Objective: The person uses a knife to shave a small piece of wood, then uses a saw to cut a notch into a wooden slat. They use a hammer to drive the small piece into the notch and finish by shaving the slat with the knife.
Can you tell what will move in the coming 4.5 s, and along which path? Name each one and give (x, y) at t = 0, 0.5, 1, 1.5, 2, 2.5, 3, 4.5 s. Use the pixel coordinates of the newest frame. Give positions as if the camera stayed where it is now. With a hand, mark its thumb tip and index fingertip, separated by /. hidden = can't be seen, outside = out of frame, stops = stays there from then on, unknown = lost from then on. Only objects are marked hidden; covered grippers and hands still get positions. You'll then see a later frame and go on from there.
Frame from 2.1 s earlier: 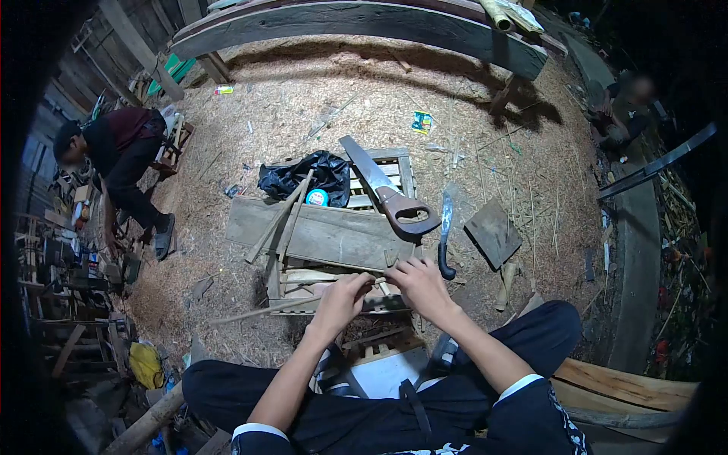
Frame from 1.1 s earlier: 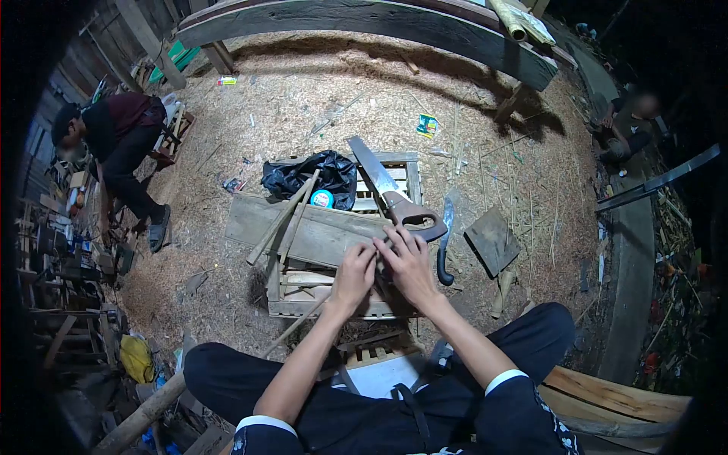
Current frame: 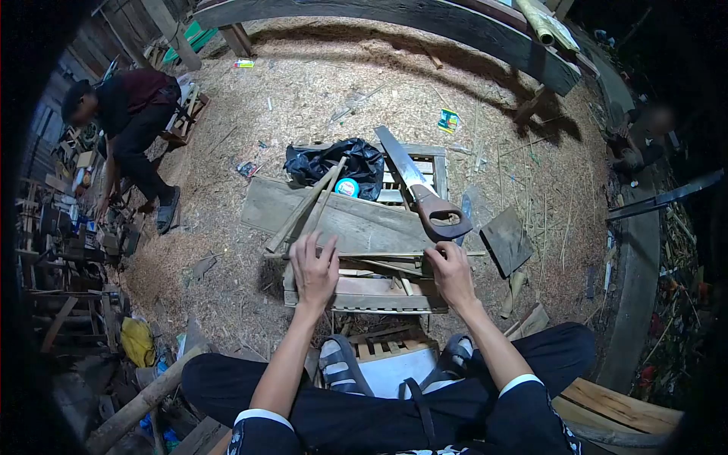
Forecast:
long thin wooden slat: (375, 255) (361, 252) (365, 250) (359, 243) (345, 236) (356, 233) stops
hammer with wooden handle: (301, 210) (315, 210) (336, 221) (361, 215) (353, 220) (425, 229) (423, 290) (432, 295)
left hand: (337, 253)/(334, 237) (314, 252)/(304, 229) (344, 258)/(332, 246) (355, 266)/(344, 250) (345, 262)/(336, 245) (409, 293)/(399, 259) (393, 268)/(392, 243) (388, 264)/(398, 249)
right hand: (438, 259)/(430, 248) (420, 256)/(415, 246) (422, 255)/(414, 241) (411, 230)/(401, 219) (392, 215)/(387, 201) (418, 216)/(424, 206) (421, 287)/(423, 280) (431, 291)/(432, 283)

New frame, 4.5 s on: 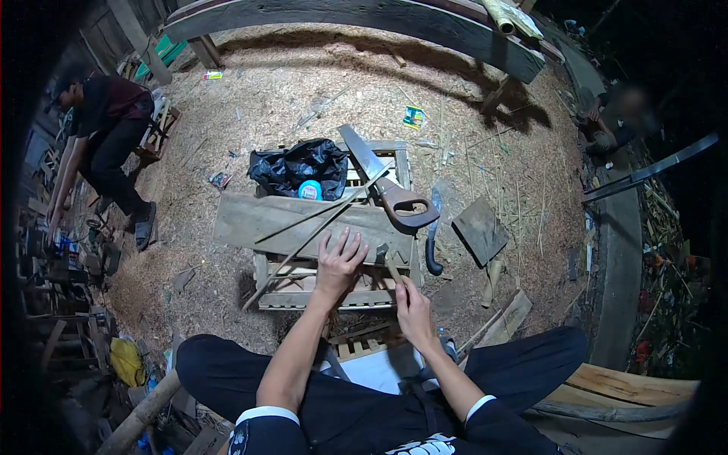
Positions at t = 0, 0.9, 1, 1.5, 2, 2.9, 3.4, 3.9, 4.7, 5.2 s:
hammer with wooden handle: (402, 287) (432, 246) (434, 233) (436, 210) (433, 215) (419, 280) (412, 289) (419, 283) (414, 286) (427, 274)
left hand: (356, 260)/(364, 244) (366, 251)/(379, 227) (368, 252)/(381, 229) (379, 256)/(391, 237) (371, 257)/(365, 226) (370, 237)/(362, 209) stops
right hand: (399, 283)/(401, 275) (422, 239)/(433, 235) (426, 227)/(437, 225) (424, 210)/(435, 208) (426, 212)/(437, 207) (418, 283)/(421, 270) (411, 291)/(414, 276) (416, 287)/(419, 270) (414, 284)/(418, 267) (421, 282)/(428, 260)

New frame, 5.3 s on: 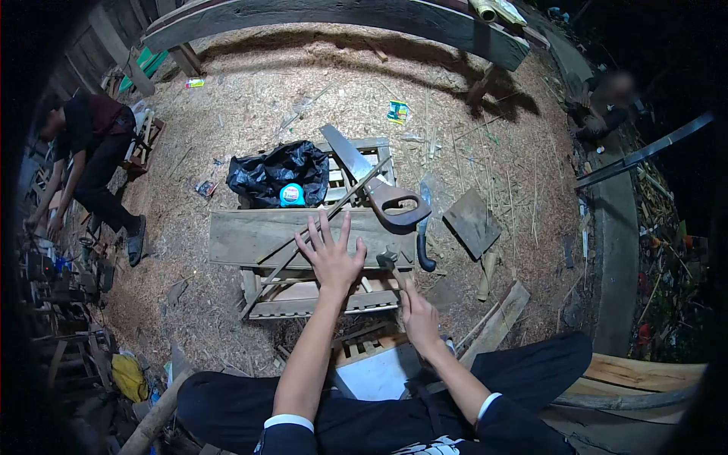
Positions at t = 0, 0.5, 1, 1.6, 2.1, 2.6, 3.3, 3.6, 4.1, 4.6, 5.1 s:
hammer with wooden handle: (405, 290) (405, 287) (418, 273) (405, 290) (404, 286) (406, 287) (407, 291) (420, 273) (413, 286) (404, 292) (403, 292)
right hand: (403, 290)/(405, 270) (406, 291)/(408, 270) (415, 281)/(421, 257) (405, 292)/(407, 272) (405, 294)/(409, 274) (407, 289)/(409, 267) (406, 292)/(408, 273) (416, 281)/(420, 255) (410, 289)/(414, 267) (404, 295)/(406, 277) (403, 292)/(406, 275)

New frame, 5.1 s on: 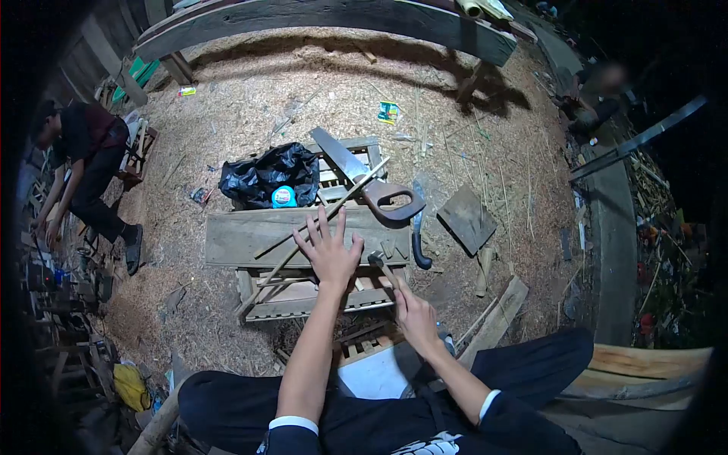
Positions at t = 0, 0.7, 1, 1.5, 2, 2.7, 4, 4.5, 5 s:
hammer with wooden handle: (398, 289) (415, 276) (412, 272) (408, 273) (403, 283) (416, 273) (397, 285) (408, 279) (404, 279)
left hand: (353, 232)/(342, 205) (376, 250)/(353, 214) (374, 253)/(351, 215) unknown
right hand: (397, 289)/(400, 271) (415, 276)/(416, 259) (411, 273)/(412, 259) (409, 273)/(409, 260) (404, 284)/(403, 272) (415, 278)/(417, 264) (397, 287)/(399, 275) (406, 282)/(411, 270) (403, 286)/(404, 262)

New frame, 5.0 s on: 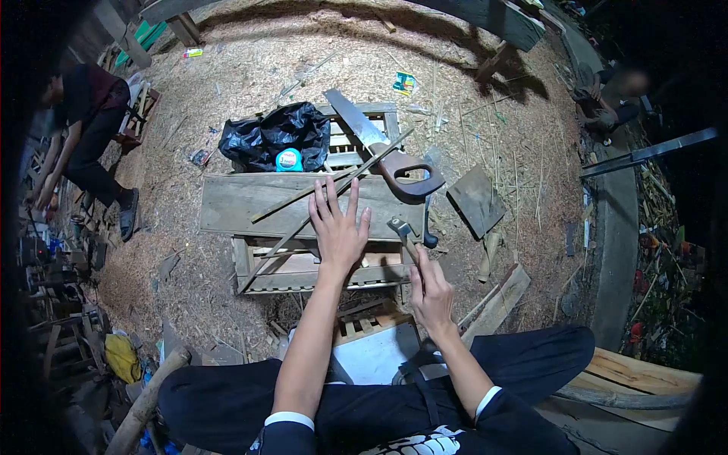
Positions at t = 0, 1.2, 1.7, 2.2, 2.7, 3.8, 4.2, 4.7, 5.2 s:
hammer with wooden handle: (416, 259) (410, 262) (410, 262) (410, 262) (408, 263) (404, 267) (406, 262) stops
right hand: (415, 267)/(418, 241) (410, 264)/(414, 245) (410, 267)/(417, 243) (411, 268)/(416, 243) (406, 268)/(410, 242) (404, 262)/(405, 255) (403, 258)/(402, 260) (403, 256)/(403, 252) (399, 262)/(402, 252)

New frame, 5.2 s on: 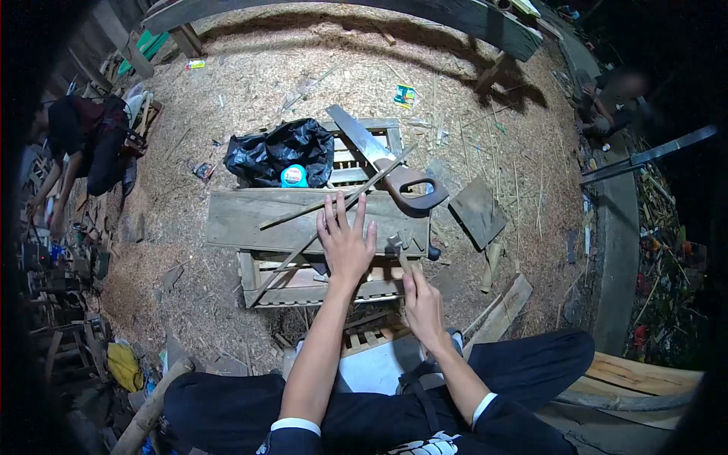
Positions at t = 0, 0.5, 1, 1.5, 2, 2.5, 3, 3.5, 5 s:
long thin wooden slat: (329, 224) (329, 224) (329, 224) (329, 224) (329, 222) (326, 279) (334, 286) (329, 297) (355, 289)
hammer with wooden handle: (408, 274) (410, 247) (377, 195) (346, 171) (351, 176) stops
left hand: (370, 219)/(361, 190) (353, 217)/(341, 188) (328, 215)/(319, 199) (329, 214)/(319, 200) (339, 217)/(331, 208) (322, 249)/(319, 252) (336, 288)/(328, 288) (328, 303)/(320, 296) (382, 261)/(382, 245)
right hand: (404, 275)/(406, 266) (402, 253)/(411, 232) (367, 199)/(361, 173) (346, 182)/(334, 162) (384, 203)/(383, 177) (420, 229)/(425, 200) (420, 225)/(426, 194) (402, 259)/(405, 235) (399, 265)/(396, 237)

